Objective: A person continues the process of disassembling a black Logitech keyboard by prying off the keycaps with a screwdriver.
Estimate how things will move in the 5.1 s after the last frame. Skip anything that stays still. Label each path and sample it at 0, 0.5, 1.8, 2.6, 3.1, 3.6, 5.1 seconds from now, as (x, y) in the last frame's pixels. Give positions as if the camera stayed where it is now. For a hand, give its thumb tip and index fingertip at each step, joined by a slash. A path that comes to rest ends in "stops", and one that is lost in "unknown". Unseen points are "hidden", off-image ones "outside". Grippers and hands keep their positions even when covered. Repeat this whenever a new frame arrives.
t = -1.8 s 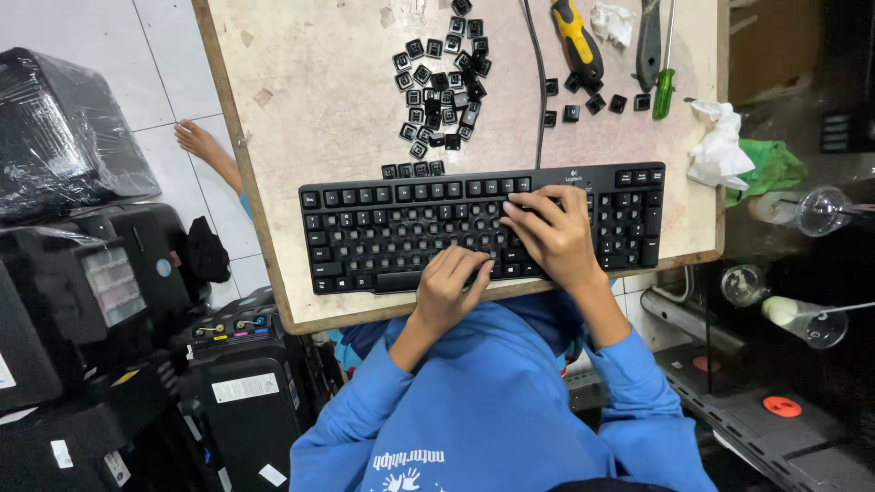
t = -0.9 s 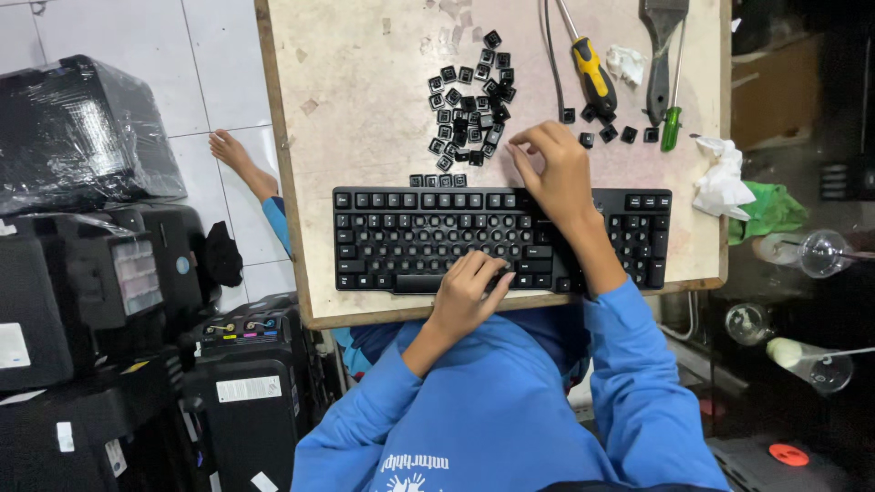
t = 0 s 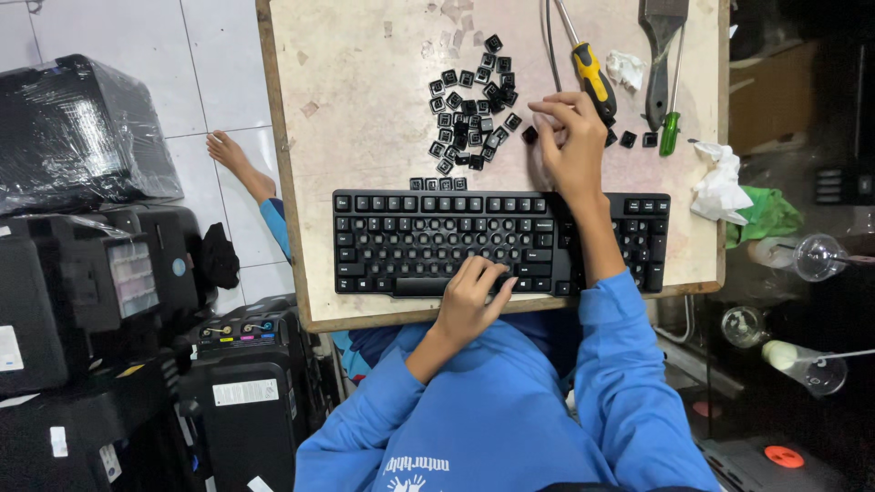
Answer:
left hand: (514, 278)/(508, 271) (474, 191)/(428, 76) (443, 185)/(437, 154) (442, 161)/(442, 158) (430, 173)/(430, 155) (419, 157)/(418, 154) (419, 148)/(418, 149)
right hand: (538, 114)/(530, 106) (450, 150)/(448, 72) (456, 162)/(455, 142) (466, 155)/(463, 146) (454, 154)/(452, 149) (439, 146)/(436, 140) (440, 146)/(442, 140)

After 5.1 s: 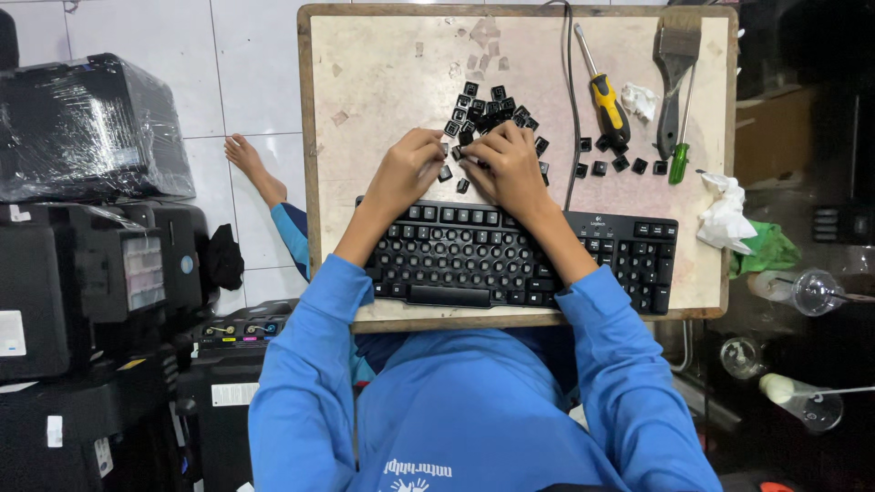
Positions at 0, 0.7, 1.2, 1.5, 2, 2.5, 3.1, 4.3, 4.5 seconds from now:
left hand: (442, 161)/(441, 162) (454, 136)/(457, 126) (450, 117)/(443, 99) (446, 113)/(443, 99) (438, 125)/(425, 127) (456, 134)/(453, 133) (436, 155)/(436, 153) (469, 210)/(463, 158) (471, 214)/(461, 155)
right hand: (463, 160)/(466, 155) (458, 137)/(466, 126) (459, 133)/(460, 132) (474, 99)/(465, 103) (450, 106)/(449, 99) (470, 103)/(466, 99) (461, 114)/(452, 115) (503, 180)/(489, 170) (494, 179)/(484, 173)

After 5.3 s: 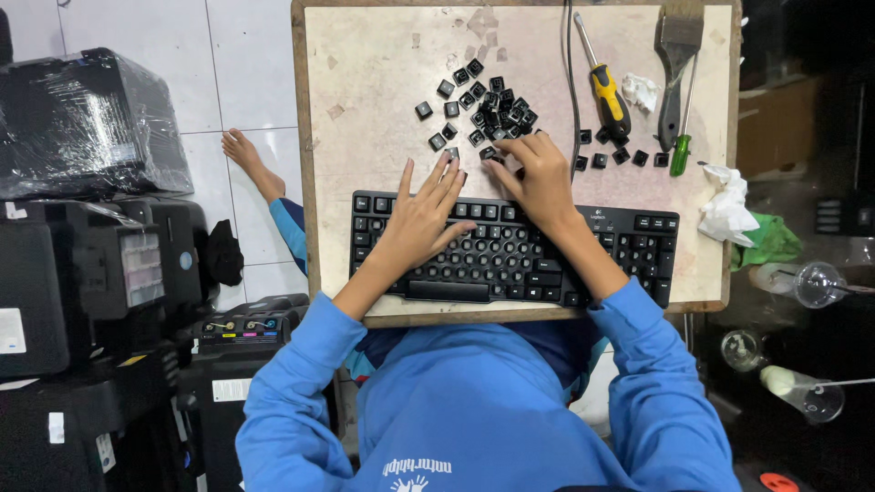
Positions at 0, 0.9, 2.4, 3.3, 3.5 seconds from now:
left hand: (479, 227)/(467, 173) (543, 259)/(548, 236) (468, 232)/(476, 230) stops
right hand: (489, 160)/(495, 148) (553, 268)/(582, 243) (527, 253)/(557, 217) (513, 249)/(540, 213) (511, 250)/(526, 218)

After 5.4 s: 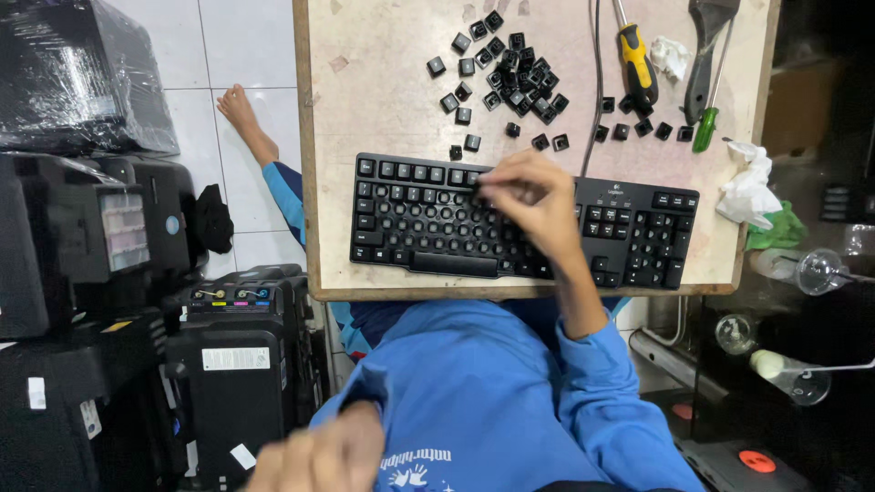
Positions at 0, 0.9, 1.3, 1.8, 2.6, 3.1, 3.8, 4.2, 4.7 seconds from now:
black keycap: (472, 142) (472, 142) (472, 142) (472, 142) (476, 144) (484, 157) (496, 178) (537, 207) (543, 213)
black keycap: (513, 130) (513, 130) (513, 130) (513, 130) (513, 130) (513, 130) (525, 175) (548, 208) hidden
right hand: (482, 192)/(483, 179) (403, 232)/(402, 220) (403, 231)/(413, 228) (408, 235)/(411, 224) (437, 256)/(432, 250) (532, 130)/(535, 122) (528, 167)/(526, 158) (554, 213)/(547, 211) (573, 229)/(581, 221)

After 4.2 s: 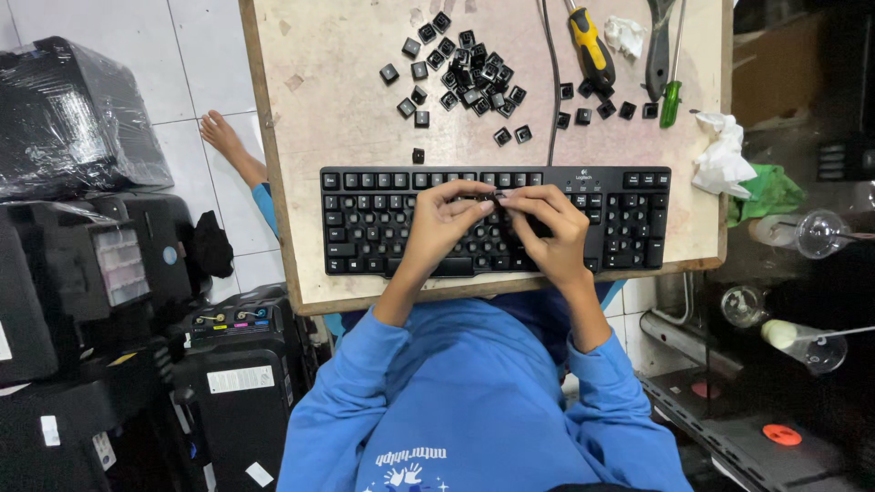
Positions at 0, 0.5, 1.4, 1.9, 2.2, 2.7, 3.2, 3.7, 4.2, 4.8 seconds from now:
black keycap: (492, 198) (499, 203) (512, 213) (509, 206) (514, 209) (502, 226) (502, 226) hidden hidden hidden
left hand: (493, 203)/(492, 185) (507, 206)/(509, 184) (513, 222)/(518, 200) (507, 215)/(510, 193) (512, 215)/(512, 191) (495, 231)/(498, 216) (493, 229)/(496, 217) (497, 232)/(500, 221) stops
right hand: (510, 202)/(502, 201) (533, 216)/(539, 208) (521, 230)/(522, 214) (513, 224)/(511, 221) (518, 220)/(524, 206) (517, 236)/(514, 198) (512, 236)/(519, 226) (513, 232)/(526, 214) (518, 233)/(522, 209) (506, 232)/(504, 231)

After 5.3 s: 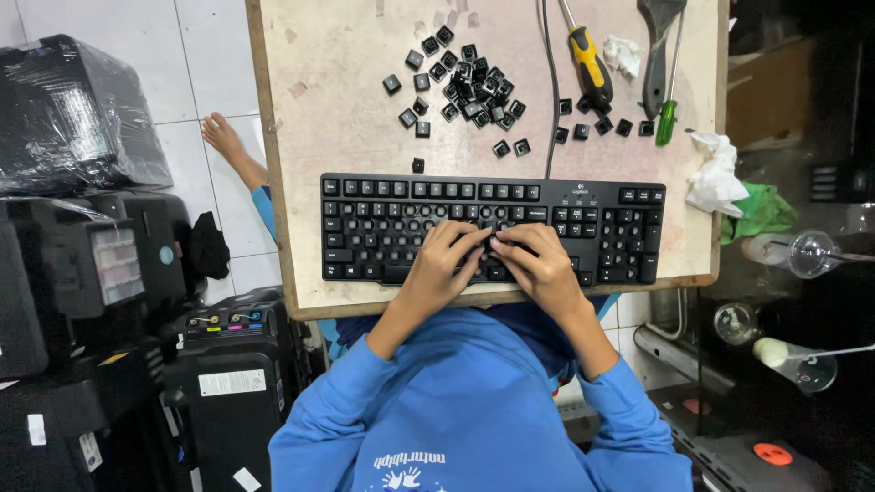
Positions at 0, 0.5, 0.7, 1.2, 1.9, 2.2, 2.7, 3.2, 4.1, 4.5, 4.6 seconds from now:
black keycap: (422, 128) (422, 128) (422, 128) (422, 128) (422, 128) (422, 128) (422, 128) (423, 130) (542, 240) hidden hidden
left hand: (479, 249)/(493, 229) (496, 259)/(499, 245) (489, 255)/(494, 236) (427, 222)/(436, 213) (424, 224)/(432, 215) (387, 189)/(376, 170) (436, 198)/(428, 166) (419, 143)/(424, 119) (539, 243)/(551, 226) (577, 278)/(596, 266) (577, 282)/(597, 270)
right hand: (497, 248)/(495, 251) (494, 251)/(500, 259) (497, 251)/(496, 249) (520, 240)/(512, 234) (527, 227)/(523, 224) (530, 191)/(531, 178) (525, 196)/(527, 183) (526, 193)/(527, 182) (537, 251)/(552, 235) (568, 274)/(585, 272) (571, 279)/(587, 275)

